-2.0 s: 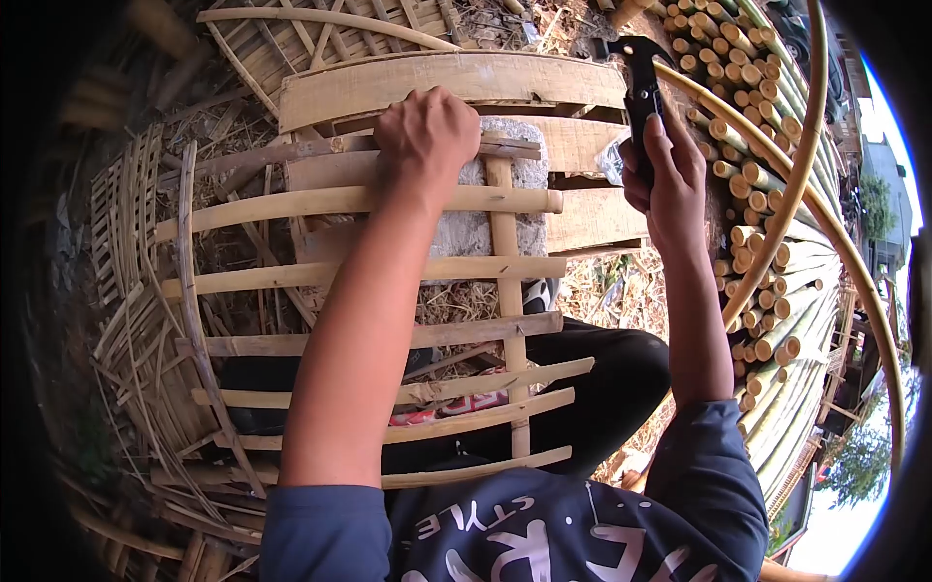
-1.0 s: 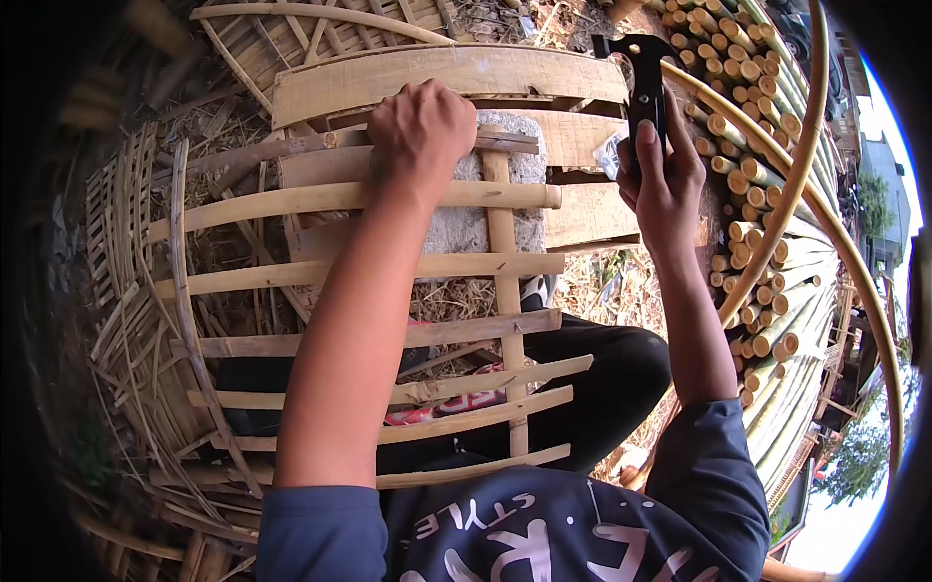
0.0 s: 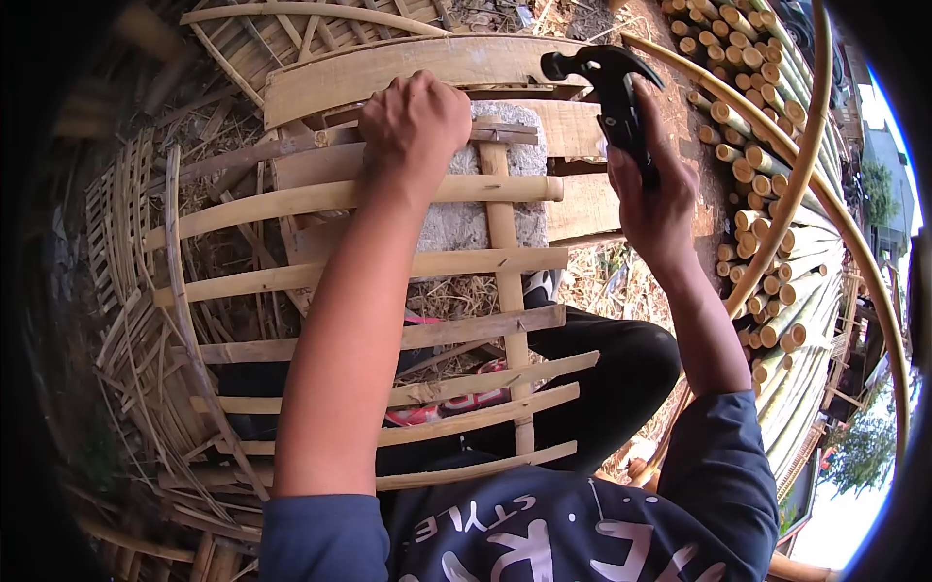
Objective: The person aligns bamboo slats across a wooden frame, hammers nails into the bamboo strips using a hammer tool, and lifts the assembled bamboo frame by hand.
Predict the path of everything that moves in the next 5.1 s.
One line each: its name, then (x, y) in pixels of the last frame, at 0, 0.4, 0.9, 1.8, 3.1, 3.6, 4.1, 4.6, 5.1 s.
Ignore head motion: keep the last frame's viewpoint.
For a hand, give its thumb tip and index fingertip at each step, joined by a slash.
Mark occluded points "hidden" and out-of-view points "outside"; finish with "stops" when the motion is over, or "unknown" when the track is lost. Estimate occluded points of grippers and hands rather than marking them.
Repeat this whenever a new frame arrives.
black claw hammer multi-tool: (617, 105) (554, 152) (560, 154) (550, 78) (671, 184) (639, 301) (650, 328) (675, 316) (673, 308)
slatted bamboo frame: (360, 281) (360, 279) (361, 277) (366, 297) (367, 355) (362, 368) (380, 392) (375, 377) (378, 373)
left hand: (438, 84)/(422, 88) (441, 90)/(425, 94) (438, 85)/(423, 94) (438, 83)/(419, 94) (159, 426)/(156, 411) (186, 416)/(208, 407) (207, 440)/(217, 427) stops
right hand: (590, 155)/(600, 91) (582, 185)/(561, 128) (573, 190)/(575, 123) (524, 142)/(537, 92) (646, 218)/(643, 208) (620, 325)/(623, 313) (628, 356)/(626, 339) (657, 332)/(646, 312) (665, 316)/(651, 301)

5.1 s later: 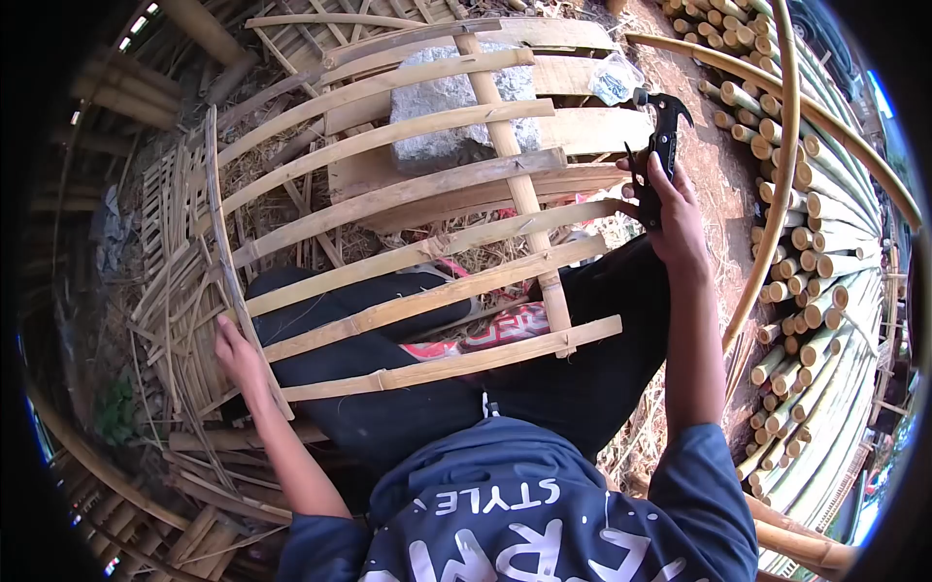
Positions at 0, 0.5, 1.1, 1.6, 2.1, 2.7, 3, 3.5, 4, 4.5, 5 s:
black claw hammer multi-tool: (660, 151) (657, 167) (653, 167) (655, 168) (655, 167) (645, 161) (644, 160) (674, 156) (444, 416) (448, 407) (426, 414)
slatted bamboo frame: (384, 199) (385, 196) (385, 196) (388, 194) (391, 192) (381, 200) (381, 201) (386, 197) (379, 199) (367, 203) (348, 204)
left hand: (219, 315)/(237, 320) (223, 296)/(231, 301) (226, 293)/(236, 303) (228, 292)/(236, 303) (231, 291)/(236, 303) (229, 292)/(237, 305) (228, 293)/(237, 304) (227, 292)/(236, 303) (226, 295)/(237, 307) (224, 297)/(241, 318) (213, 303)/(235, 313)
right hand: (653, 157)/(640, 154) (655, 164)/(639, 164) (652, 164)/(638, 166) (652, 166)/(637, 166) (653, 166)/(639, 166) (643, 168)/(633, 165) (642, 169)/(634, 166) (655, 175)/(682, 148) (446, 402)/(436, 385) (432, 391)/(430, 379) (420, 408)/(365, 394)

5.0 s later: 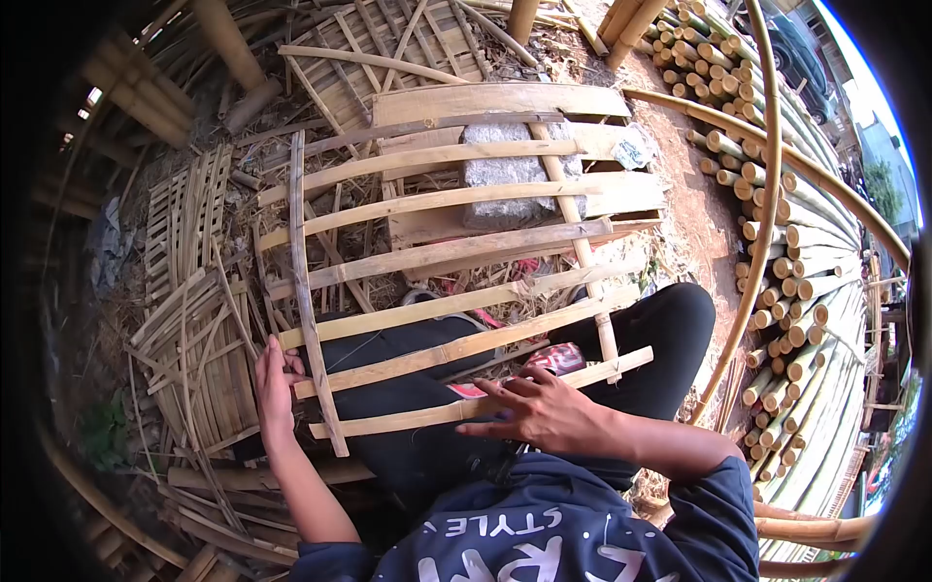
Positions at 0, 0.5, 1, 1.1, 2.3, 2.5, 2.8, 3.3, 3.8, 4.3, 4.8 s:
black claw hammer multi-tool: (518, 436) (498, 434) (499, 440) (500, 443) (777, 376) (883, 340) (891, 336) (843, 309) (681, 235) (658, 234) (650, 234)
slatted bamboo frame: (443, 252) (446, 252) (442, 258) (441, 259) (778, 175) (837, 111) (812, 59) (785, 139) (557, 211) (538, 216) (534, 217)
left hand: (269, 337)/(290, 349) (260, 344)/(289, 356) (250, 353)/(282, 353) (247, 355)/(279, 352) (324, 356)/(355, 349) (394, 343)/(403, 349) (492, 261)/(469, 232) (398, 127)/(424, 110) (405, 247)/(404, 261) (412, 258)/(408, 276) (390, 242)/(405, 257)
right hand: (509, 433)/(461, 424) (500, 416)/(454, 402) (503, 415)/(464, 399) (501, 418)/(466, 400) (769, 337)/(812, 318) (874, 295)/(880, 276) (897, 300)/(898, 271) (855, 286)/(849, 255) (673, 216)/(662, 210) (649, 219)/(644, 222) (648, 214)/(632, 219)

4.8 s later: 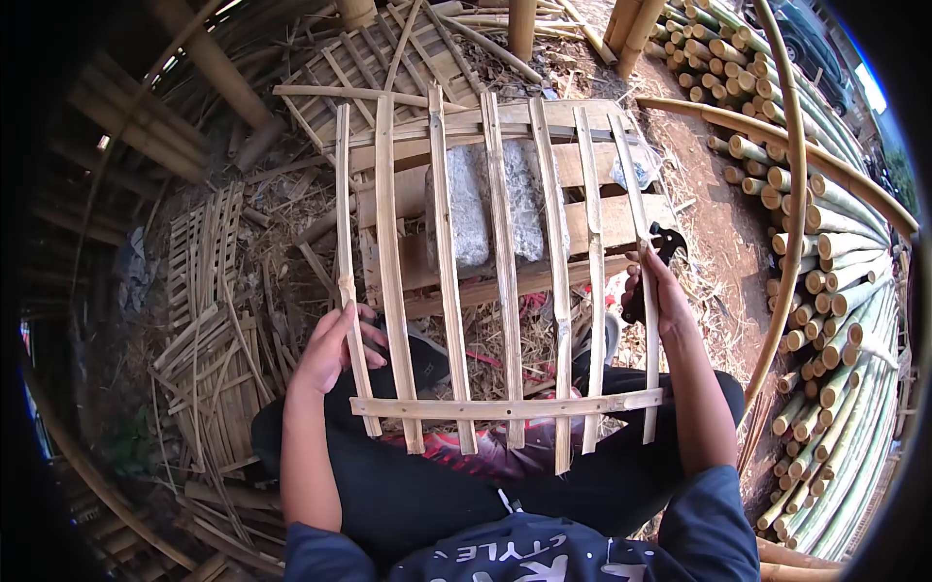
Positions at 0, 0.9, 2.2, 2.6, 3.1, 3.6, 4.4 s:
black claw hammer multi-tool: (651, 271) (649, 275) (676, 290) (666, 305) (709, 299) (708, 441) (749, 427)
slatted bamboo frame: (504, 265) (504, 268) (501, 314) (501, 319) (503, 319) (507, 320) (464, 274)
left hand: (347, 301)/(369, 313) (346, 305)/(368, 314) (331, 330)/(346, 347) (350, 350)/(366, 359) (347, 348)/(326, 320) (555, 369)/(514, 330) (448, 220)/(430, 202)
right hand: (647, 247)/(630, 254) (648, 247)/(629, 260) (655, 275)/(645, 284) (645, 290)/(634, 305) (699, 289)/(697, 287) (699, 447)/(700, 424) (747, 437)/(750, 396)

